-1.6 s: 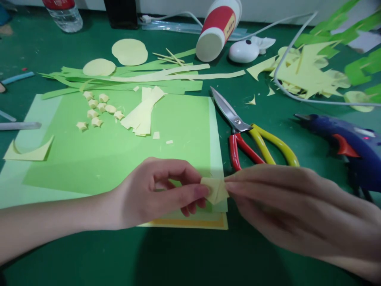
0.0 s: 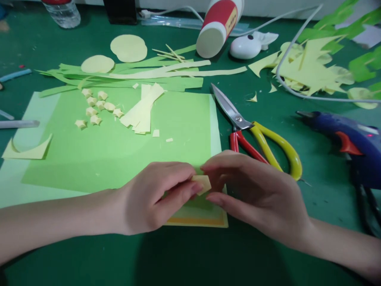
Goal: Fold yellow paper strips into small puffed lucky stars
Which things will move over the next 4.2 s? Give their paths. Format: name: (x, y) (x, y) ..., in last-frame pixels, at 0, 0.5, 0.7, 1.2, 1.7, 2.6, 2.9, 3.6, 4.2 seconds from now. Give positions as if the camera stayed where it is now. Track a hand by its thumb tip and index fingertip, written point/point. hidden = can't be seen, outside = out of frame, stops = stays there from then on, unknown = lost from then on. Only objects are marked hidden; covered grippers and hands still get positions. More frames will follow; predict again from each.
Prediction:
folded yellow paper star: (202, 184) (206, 174) (201, 175) (202, 174) (200, 169) (204, 173) (209, 174) (216, 172) (210, 180)
left hand: (198, 186)/(192, 206) (198, 184)/(192, 177) (194, 180)/(183, 176) (195, 182)/(187, 174) (189, 177)/(187, 169) (202, 176)/(200, 175) (203, 175)/(202, 173) (205, 184)/(215, 177) (202, 182)/(196, 189)
right hand: (205, 194)/(201, 180) (210, 185)/(207, 173) (205, 185)/(201, 173) (204, 186)/(198, 173) (206, 179)/(197, 166) (211, 185)/(199, 173) (212, 185)/(210, 174) (213, 186)/(220, 169) (207, 195)/(211, 180)

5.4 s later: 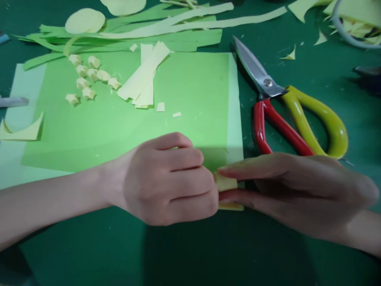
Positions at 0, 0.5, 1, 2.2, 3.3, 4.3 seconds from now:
folded yellow paper star: (225, 183) (222, 164) (221, 164) (225, 166) (225, 175) (227, 183)
left hand: (222, 191)/(192, 204) (211, 178)/(196, 177) (216, 170)/(199, 162) (220, 174)/(207, 170) (224, 175)/(217, 177) (219, 183)/(202, 190)
right hand: (224, 199)/(213, 183) (228, 182)/(211, 163) unknown

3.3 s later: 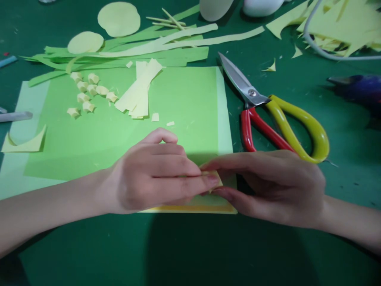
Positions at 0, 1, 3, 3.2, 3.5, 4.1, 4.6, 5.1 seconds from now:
folded yellow paper star: (213, 180) (214, 188) (219, 186) (217, 184) (219, 182) (215, 186) (216, 186) (217, 190)
left hand: (211, 181)/(207, 183) (207, 188)/(193, 195) unknown
right hand: (213, 186)/(207, 181) (215, 195)/(210, 189) (217, 191)/(209, 180) (219, 194)/(211, 178) (218, 190)/(214, 181) (214, 192)/(215, 186) (219, 188)/(218, 185) (215, 196)/(220, 189)

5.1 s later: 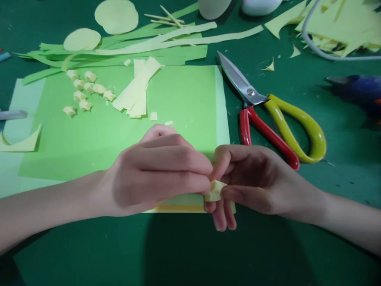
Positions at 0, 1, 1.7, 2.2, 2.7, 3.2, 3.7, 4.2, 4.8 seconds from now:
folded yellow paper star: (215, 191) (216, 188) (223, 187) (221, 187) (219, 189) (220, 190) (217, 182) (221, 185) (213, 189)
left hand: (202, 183)/(206, 192) (207, 180)/(205, 190) (219, 192)/(224, 179) (204, 183)/(208, 190) (206, 185)/(217, 195) (219, 186)/(219, 187) (211, 181)/(208, 184) (220, 197)/(207, 182) (214, 196)/(183, 210)
right hand: (213, 197)/(218, 189) (213, 193)/(219, 186) (223, 202)/(210, 168) (222, 204)/(204, 178) (222, 206)/(206, 182) (218, 202)/(200, 168) (216, 196)/(196, 170) (224, 190)/(209, 182) (220, 187)/(207, 183)

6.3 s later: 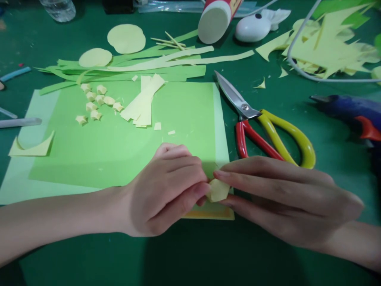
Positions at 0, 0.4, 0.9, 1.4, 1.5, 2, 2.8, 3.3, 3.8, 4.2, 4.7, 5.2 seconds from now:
folded yellow paper star: (218, 191) (214, 190) (214, 185) (214, 192) (218, 187) (223, 193) (224, 222) (227, 209) (221, 207) (222, 215) (218, 228) (223, 220)
left hand: (206, 184)/(195, 209) (211, 189)/(188, 210) (213, 182)/(196, 209) (210, 191)/(189, 211) (213, 195)/(196, 202) (202, 184)/(197, 186) (209, 213)/(192, 219) (214, 197)/(197, 191) (208, 198)/(192, 199) (198, 212)/(185, 214) (206, 238)/(173, 231) (217, 211)/(197, 206)
right hand: (223, 187)/(215, 189) (220, 193)/(208, 188) (218, 185)/(207, 178) (217, 199)/(210, 184) (217, 198)/(217, 180) (219, 212)/(230, 193) (232, 244)/(227, 214) (227, 232)/(227, 206) (220, 232)/(219, 202) (218, 242)/(219, 213) (217, 252)/(210, 223) (227, 226)/(222, 210)

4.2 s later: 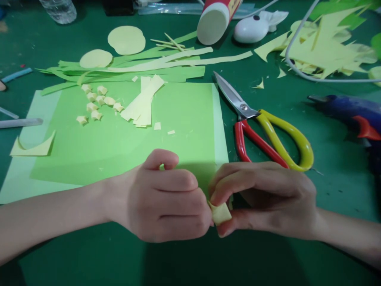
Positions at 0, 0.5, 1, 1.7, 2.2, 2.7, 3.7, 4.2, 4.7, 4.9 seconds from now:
folded yellow paper star: (220, 213) (217, 226) (221, 217) (218, 206) (217, 209) (216, 204) (222, 187) (218, 194) (214, 212) (218, 202)
left hand: (197, 210)/(184, 212) (205, 236)/(173, 229) (215, 209)/(196, 204) (210, 211)/(186, 202) (214, 213)/(193, 208) (212, 205)/(189, 206) (222, 198)/(193, 189) (203, 185)/(193, 188) unknown
right hand: (216, 239)/(217, 210) (216, 249)/(208, 221) (225, 224)/(220, 207) (221, 223)/(217, 204) (222, 230)/(219, 207) (222, 224)/(221, 204) (231, 204)/(220, 181) (220, 206)/(219, 195) (219, 226)/(220, 216) (223, 219)/(220, 202)

